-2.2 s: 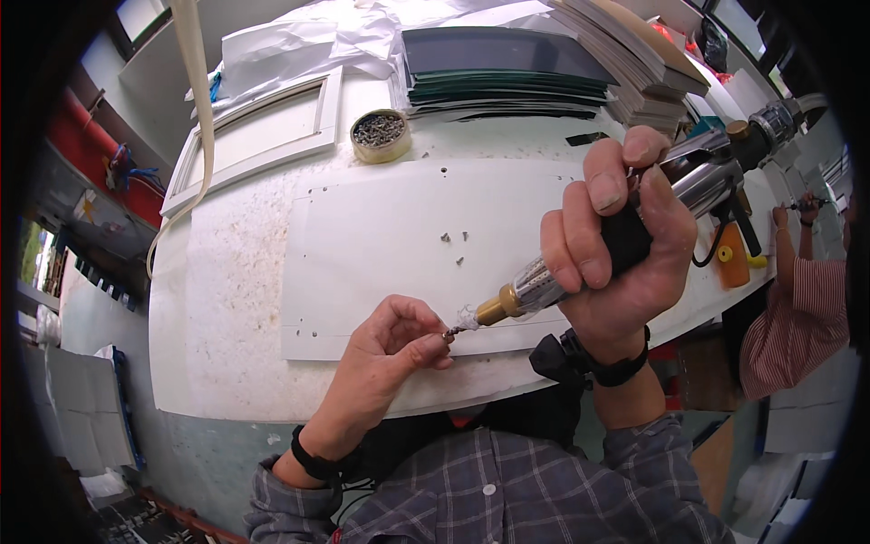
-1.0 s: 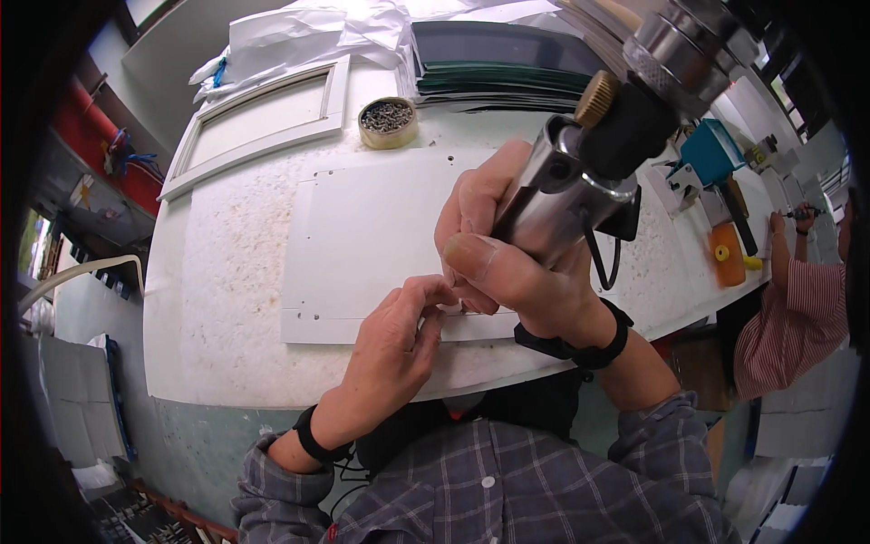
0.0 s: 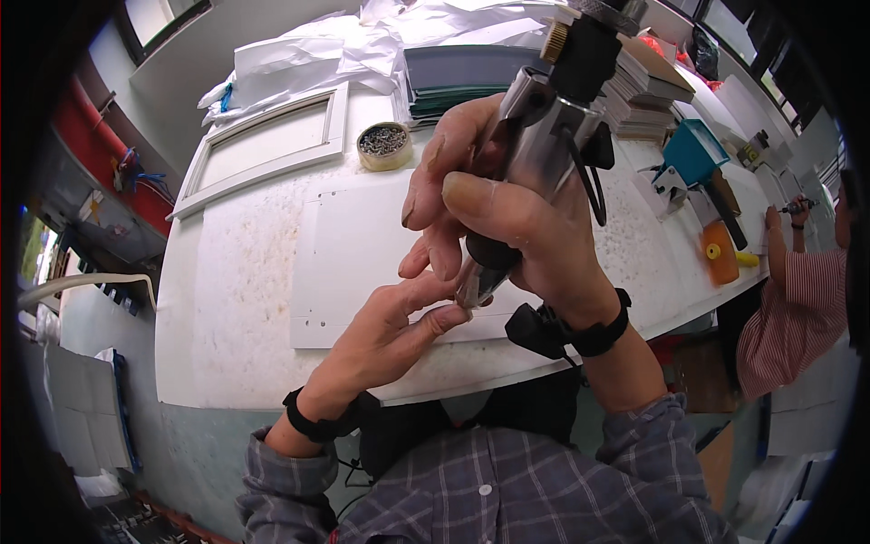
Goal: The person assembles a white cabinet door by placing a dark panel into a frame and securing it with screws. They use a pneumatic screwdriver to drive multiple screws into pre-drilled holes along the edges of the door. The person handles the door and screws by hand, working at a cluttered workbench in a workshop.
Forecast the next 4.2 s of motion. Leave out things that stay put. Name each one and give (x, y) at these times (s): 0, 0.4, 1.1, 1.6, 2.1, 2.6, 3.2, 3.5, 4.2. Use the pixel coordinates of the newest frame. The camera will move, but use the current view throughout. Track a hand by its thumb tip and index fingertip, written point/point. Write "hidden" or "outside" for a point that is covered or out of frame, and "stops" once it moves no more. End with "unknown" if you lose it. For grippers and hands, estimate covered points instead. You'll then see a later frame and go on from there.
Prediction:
pneumatic screwdriver: (530, 170) (566, 165) (642, 139) (636, 132) (615, 107) (585, 101) (583, 94) (561, 69) (475, 63)
small metal screw: (443, 235) (443, 235) (444, 237) (444, 238) (446, 234) (443, 233) (445, 229) (442, 207) (448, 178)
left hand: (463, 314)/(473, 289) (467, 304)/(471, 286) (442, 239)/(442, 228) (434, 244)/(433, 238) (440, 243)/(432, 233) (440, 235)/(433, 221) (440, 234)/(436, 218) (436, 213)/(433, 197) (429, 184)/(438, 174)
right hand: (453, 182)/(434, 149) (525, 132)/(487, 120) (630, 92)/(603, 64) (633, 88)/(608, 63) (611, 59)/(587, 37) (582, 57)/(560, 40) (578, 48)/(554, 32) (551, 23)/(523, 9) (437, 52)/(434, 54)

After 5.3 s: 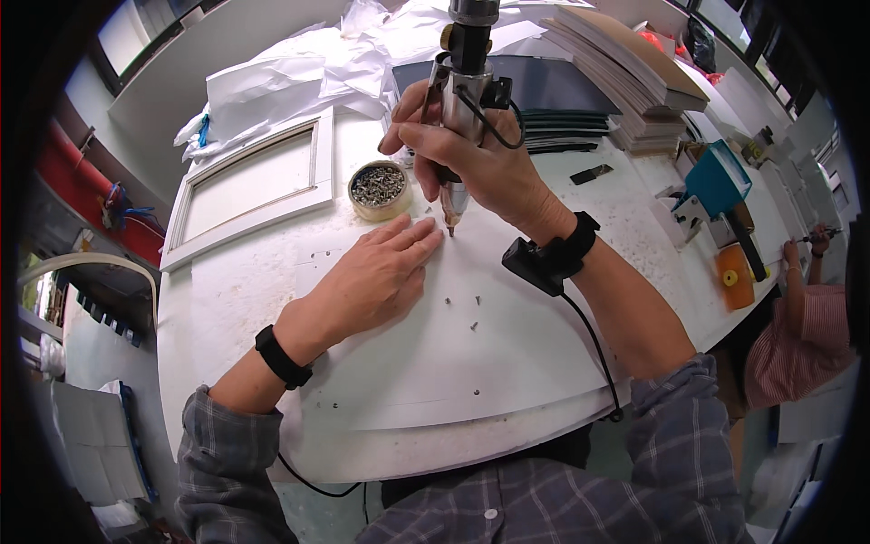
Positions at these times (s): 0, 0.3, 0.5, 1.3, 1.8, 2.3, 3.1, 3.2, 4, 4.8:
pneumatic screwdriver: (459, 116) (537, 112) (580, 119) (626, 231) (359, 346) (340, 344) (283, 359) (272, 357) (230, 339) (378, 276)
small metal screw: (428, 209) (428, 209) (431, 209) (371, 322) (331, 413) (325, 416) (320, 404) (321, 401) (320, 393) (320, 393)
left hand: (412, 270)/(429, 234) (402, 217)/(402, 213) (415, 210)/(414, 211) (368, 325)/(355, 321) (331, 414)/(319, 400) (328, 416)/(316, 401) (322, 408)/(313, 395) (323, 406)/(314, 394) (312, 401)/(306, 378) (337, 409)/(335, 388)
right hand: (406, 133)/(402, 124) (492, 81)/(478, 60) (544, 79)/(520, 59) (652, 153)/(588, 84) (293, 300)/(267, 229) (280, 310)/(260, 235) (214, 334)/(211, 273) (206, 340)/(205, 279) (199, 371)/(194, 363) (272, 250)/(254, 176)

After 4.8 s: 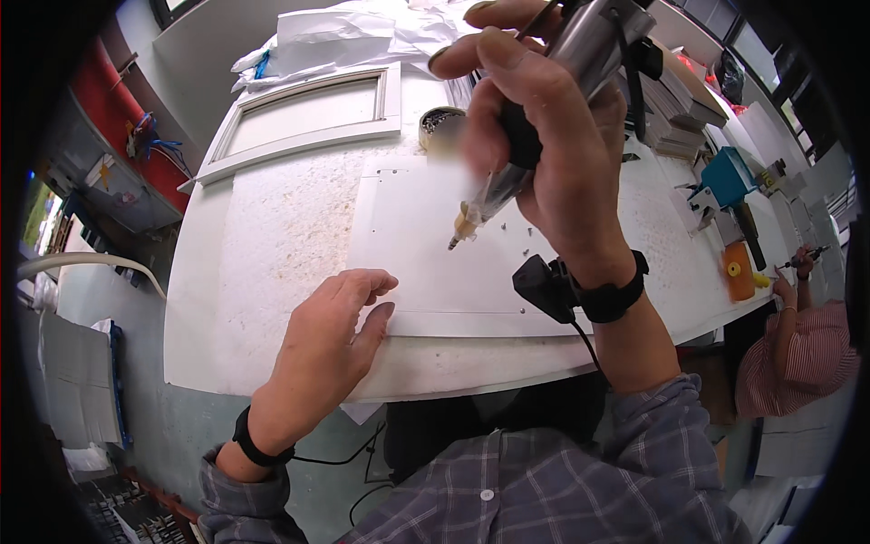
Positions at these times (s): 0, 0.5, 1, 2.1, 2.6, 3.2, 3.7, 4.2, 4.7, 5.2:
pneumatic screwdriver: (551, 92) (673, 162) (691, 169) (572, 123) (457, 77) (366, 92) (356, 103) (339, 126) (589, 65) (648, 112)
small metal screw: (526, 252) (540, 243) (549, 238) (404, 254) (373, 232) stops
left hand: (384, 309)/(388, 283) (520, 258)/(513, 242) (498, 257)/(505, 243) (399, 265)/(394, 256) (369, 240)/(366, 229) (355, 237)/(365, 221) (346, 234)/(362, 211) (344, 233)/(359, 213) (450, 231)/(445, 215) (492, 229)/(487, 225)
right hand: (506, 45)/(467, 21) (660, 119)/(641, 101) (686, 127)/(665, 104) (565, 67)/(536, 51) (423, 15)/(415, 14) (311, 94)/(311, 100) (300, 111)/(309, 116) (285, 153)/(306, 155) (564, 7)/(539, 10) (633, 67)/(609, 60)

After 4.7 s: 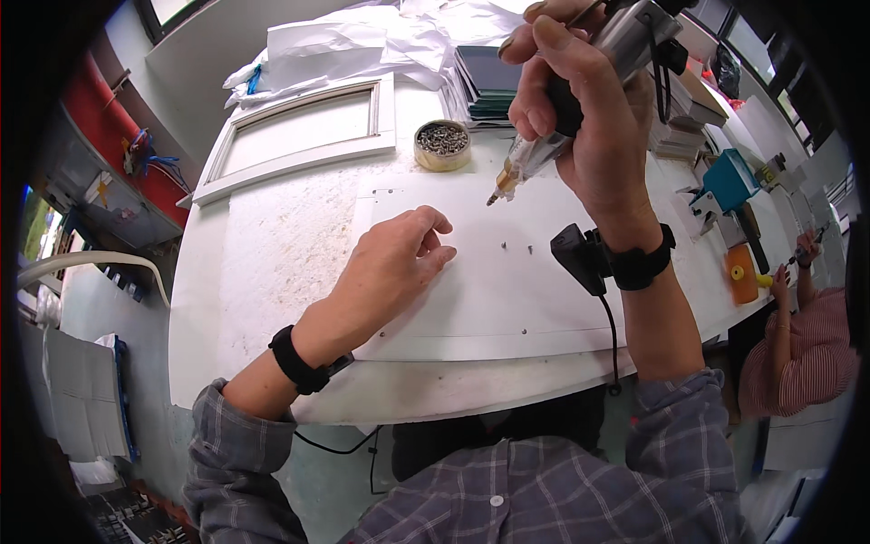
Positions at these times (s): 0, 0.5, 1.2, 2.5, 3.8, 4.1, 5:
pneumatic screwdriver: (587, 84) (650, 130) (671, 143) (641, 151) (356, 85) (349, 96) (261, 138)
small metal screw: (504, 246) (501, 244) (509, 250) (471, 272) (371, 198) (363, 218) (363, 218)
left hand: (447, 252)/(442, 235) (490, 247)/(486, 243) (498, 266)/(492, 257) (463, 281)/(453, 264) (353, 208)/(362, 196) (346, 205)/(359, 189) (364, 356)/(348, 295)
right hand: (559, 21)/(532, 23) (634, 82)/(607, 74) (662, 93)/(636, 88) (644, 92)/(615, 94) (309, 78)/(318, 90) (299, 97)/(315, 107) (208, 173)/(231, 170)

